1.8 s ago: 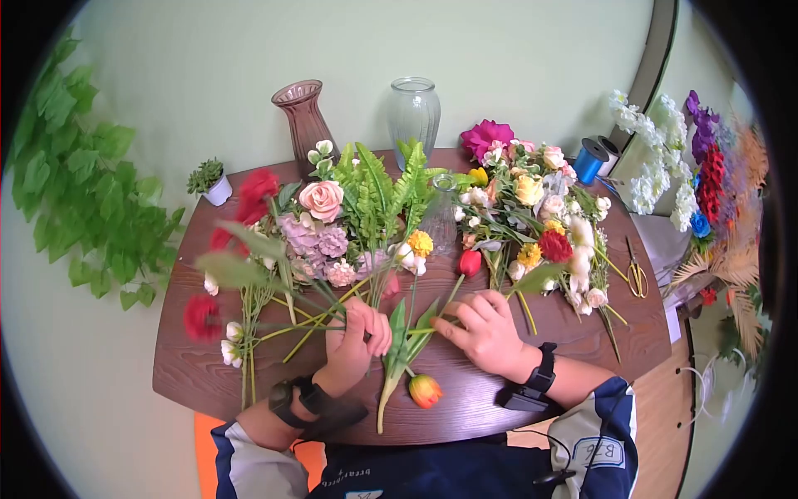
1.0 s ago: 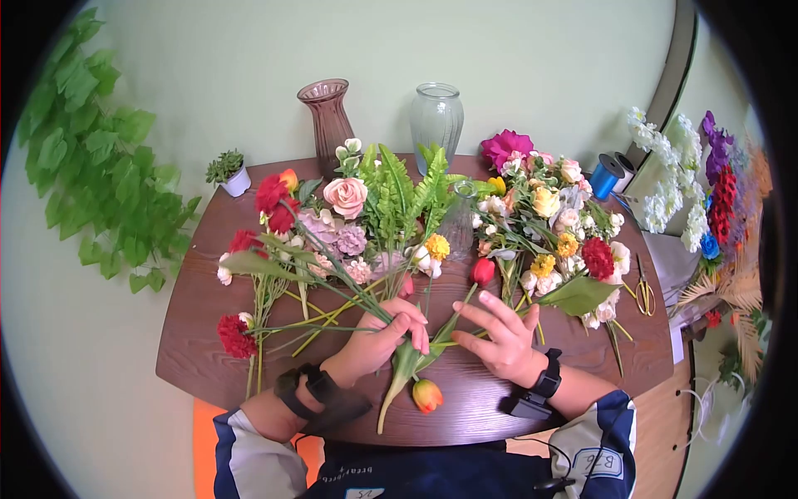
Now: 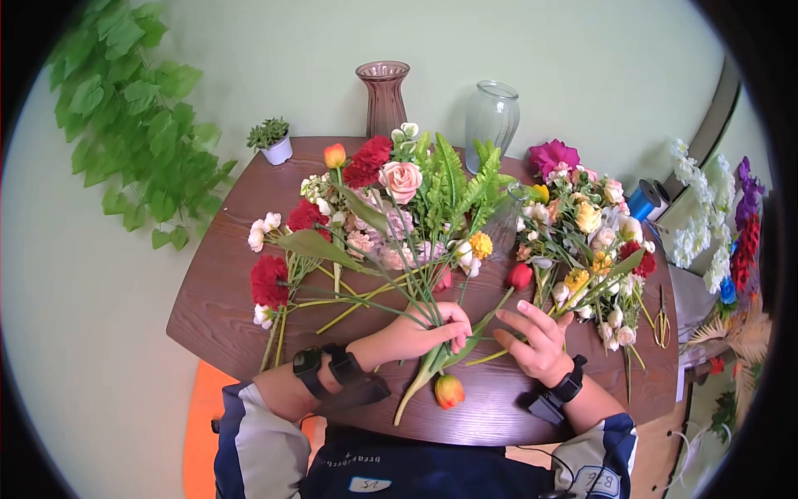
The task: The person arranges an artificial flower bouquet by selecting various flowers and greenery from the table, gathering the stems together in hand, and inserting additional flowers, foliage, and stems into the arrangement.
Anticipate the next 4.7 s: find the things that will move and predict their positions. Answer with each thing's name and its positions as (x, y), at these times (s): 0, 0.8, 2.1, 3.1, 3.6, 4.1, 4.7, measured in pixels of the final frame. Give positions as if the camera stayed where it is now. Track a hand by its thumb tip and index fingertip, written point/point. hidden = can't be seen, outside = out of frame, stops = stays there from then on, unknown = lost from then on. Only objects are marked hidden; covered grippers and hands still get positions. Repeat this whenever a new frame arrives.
red carnation bunch: (343, 237) (406, 235) (347, 210) (513, 250) (558, 307) (586, 279) (592, 295)
white flower stem with yellow-green stalk: (598, 281) (579, 271) (515, 213) (530, 288) (556, 333) (559, 303) (582, 317)
left hand: (462, 327)/(464, 334) (468, 326)/(468, 331) (453, 301)/(460, 314) (464, 357)/(453, 354) (462, 362)/(452, 353) (466, 342)/(461, 338) (463, 340)/(455, 351)
right hand: (510, 336)/(505, 335) (498, 330)/(486, 324) (504, 333)/(481, 316) (475, 367)/(469, 338) (470, 372)/(457, 345) (513, 323)/(510, 295) (513, 328)/(505, 302)

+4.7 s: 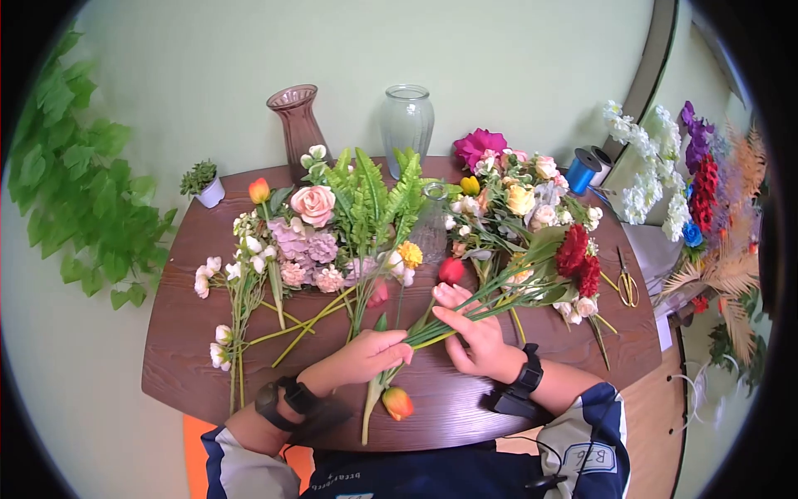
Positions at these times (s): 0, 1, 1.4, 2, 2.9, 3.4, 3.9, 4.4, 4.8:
red carnation bunch: (536, 277) (504, 306) (503, 316) (503, 316) (503, 316) (503, 316) (503, 316) (503, 316) (476, 315)
white flower stem with yellow-green stalk: (530, 301) (516, 333) (510, 347) (510, 347) (510, 347) (510, 347) (510, 347) (510, 347) (477, 330)
green fern bunch with yellow flower: (378, 206) (378, 206) (378, 206) (265, 150) (134, 208) (169, 198) (180, 190) (150, 199) (146, 197)
yellow carnation stem: (519, 265) (519, 265) hidden hidden (543, 230) (537, 241) (540, 244) (551, 269) (551, 269)
left hand: (408, 349)/(404, 361) (390, 323)/(393, 318) (374, 309)/(365, 292) (290, 284)/(305, 282) (237, 280)/(247, 263) (254, 274)/(266, 262) (248, 273)/(261, 261) (241, 271)/(253, 264) (241, 258)/(250, 251)
right hand: (455, 329)/(436, 305) (449, 355)/(425, 341) (514, 261)/(525, 232) (508, 268)/(522, 241) (581, 213)/(579, 204) (566, 212)/(566, 203) (559, 224)/(562, 210) (486, 320)/(472, 276) (493, 333)/(469, 303)

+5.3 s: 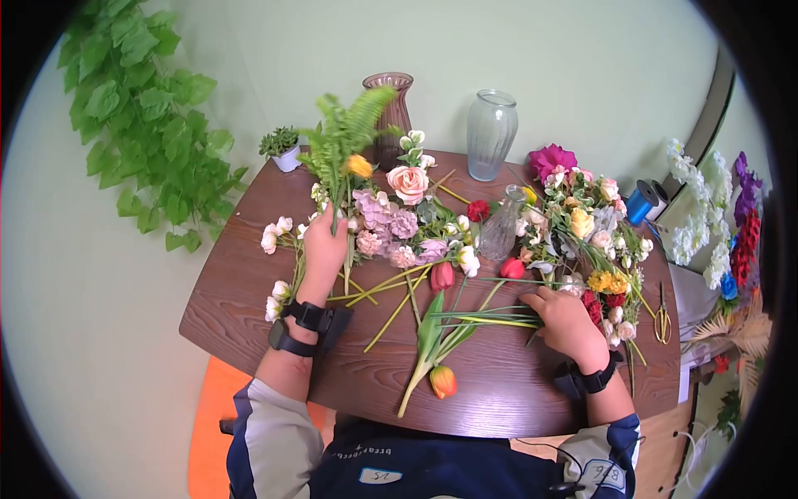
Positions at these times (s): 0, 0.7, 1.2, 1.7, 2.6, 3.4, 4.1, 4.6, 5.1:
red carnation bunch: (530, 314) (549, 310) (554, 312) (568, 313) stops
white flower stem with yellow-green stalk: (530, 326) (527, 317) (527, 317) (544, 323) (574, 334) stops
pink and lilac flower bouquet: (393, 221) (398, 223) (375, 233) (378, 245) (502, 110) (459, 154) (375, 224) (316, 176) (335, 173)
left hand: (344, 222)/(334, 205) (385, 242)/(377, 226) (342, 224)/(333, 211) (344, 226)/(347, 210) (389, 234)/(387, 222) (425, 270)/(425, 241) (437, 300)/(444, 283) (366, 234)/(369, 243) (369, 230)/(367, 235)
right hand: (546, 328)/(528, 299) (544, 319)/(523, 302) (538, 322)/(521, 296) (501, 249)/(480, 207) (537, 194)/(535, 198) (464, 245)/(463, 229) (429, 298)/(415, 276) (436, 292)/(440, 280) (439, 297)/(432, 280)

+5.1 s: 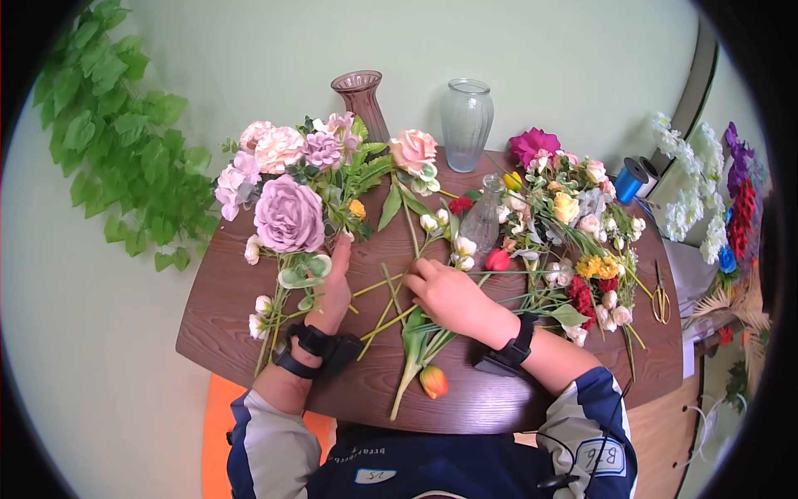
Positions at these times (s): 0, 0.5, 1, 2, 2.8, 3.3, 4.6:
pink and lilac flower bouquet: (305, 181) (294, 182) (327, 200) (339, 208) (284, 179) (264, 192) (263, 175)
pale pink two-bloom peony stem: (464, 253) (453, 233) (539, 214) (354, 273) (286, 192) (219, 252) (257, 154)
left hand: (344, 236)/(343, 241) (344, 238)/(346, 249) (366, 271)/(371, 262) (386, 266)/(385, 279) (338, 230)/(338, 248) (335, 226)/(331, 241) (313, 219)/(314, 224)
right hand: (422, 297)/(414, 280) (423, 310)/(408, 299) (445, 290)/(412, 267) (411, 349)/(398, 335) (459, 292)/(478, 283) (425, 296)/(418, 270) (442, 273)/(450, 254)

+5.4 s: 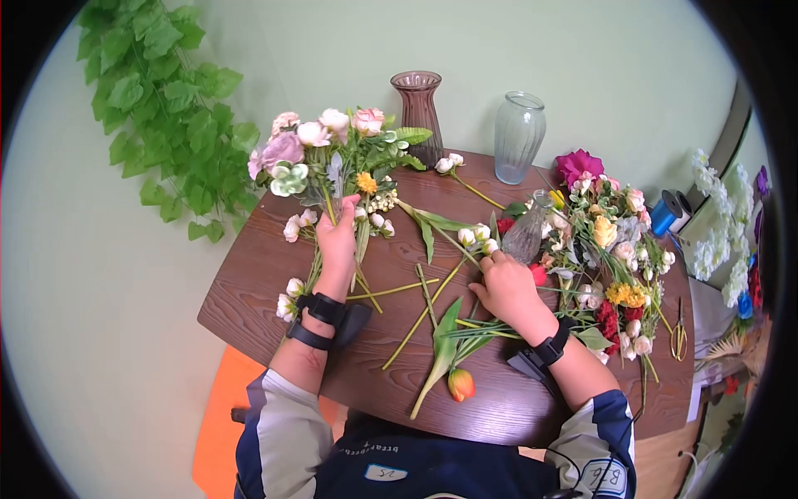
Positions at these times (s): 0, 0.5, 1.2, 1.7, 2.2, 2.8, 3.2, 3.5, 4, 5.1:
pink and lilac flower bouquet: (309, 150) (314, 153) (355, 159) (378, 158) (322, 156) (343, 162) (428, 222) (440, 229) (467, 248) (394, 236)
pale pink two-bloom peony stem: (323, 127) (338, 153) (398, 202) (386, 212) (321, 175) (317, 192) (454, 298) (427, 323) (448, 356) (458, 316)
white berry sprig with dark leaves: (383, 200) hidden hidden hidden (461, 112) (656, 126) (732, 218) (725, 234) (664, 275) (563, 170)
left hand: (349, 199)/(357, 198) (357, 202)/(367, 209) (393, 227)/(389, 211) (391, 223)/(399, 224) (354, 199)/(384, 208) (353, 205)/(372, 223) (376, 246)/(383, 252) (383, 271)/(389, 275) (397, 277)/(403, 278) (363, 292)/(378, 285)
right hand: (477, 288)/(488, 272) (469, 276)/(479, 255) (379, 202)/(379, 187) (398, 184)/(407, 175) (486, 132)/(500, 129) (697, 183)/(701, 198) (746, 302)/(744, 312) (743, 316)/(735, 324) (627, 361)/(653, 381) (561, 221)/(617, 123)

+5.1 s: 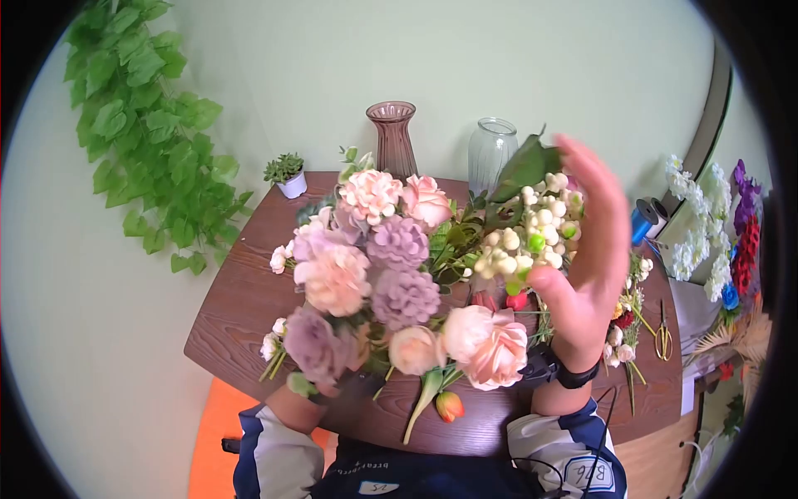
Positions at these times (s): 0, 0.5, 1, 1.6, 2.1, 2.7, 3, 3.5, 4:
pink and lilac flower bouquet: (374, 268) (423, 278) hidden hidden hidden hidden hidden hidden hidden
pale pink two-bloom peony stem: (440, 342) (495, 335) hidden hidden hidden hidden hidden hidden hidden
white berry sprig with dark leaves: (526, 225) (566, 252) (590, 261) (501, 261) (512, 299) (500, 262) (485, 275) (499, 255) (482, 276)
left hand: (347, 324)/(361, 316) (385, 308)/(400, 298) unknown
right hand: (528, 262)/(583, 163) (579, 244)/(614, 227) (606, 248)/(637, 234) (518, 243)/(546, 241) (520, 270)/(542, 262) (534, 224)/(553, 231) (514, 241)/(535, 247) (531, 213)/(549, 222) (499, 239)/(523, 236)

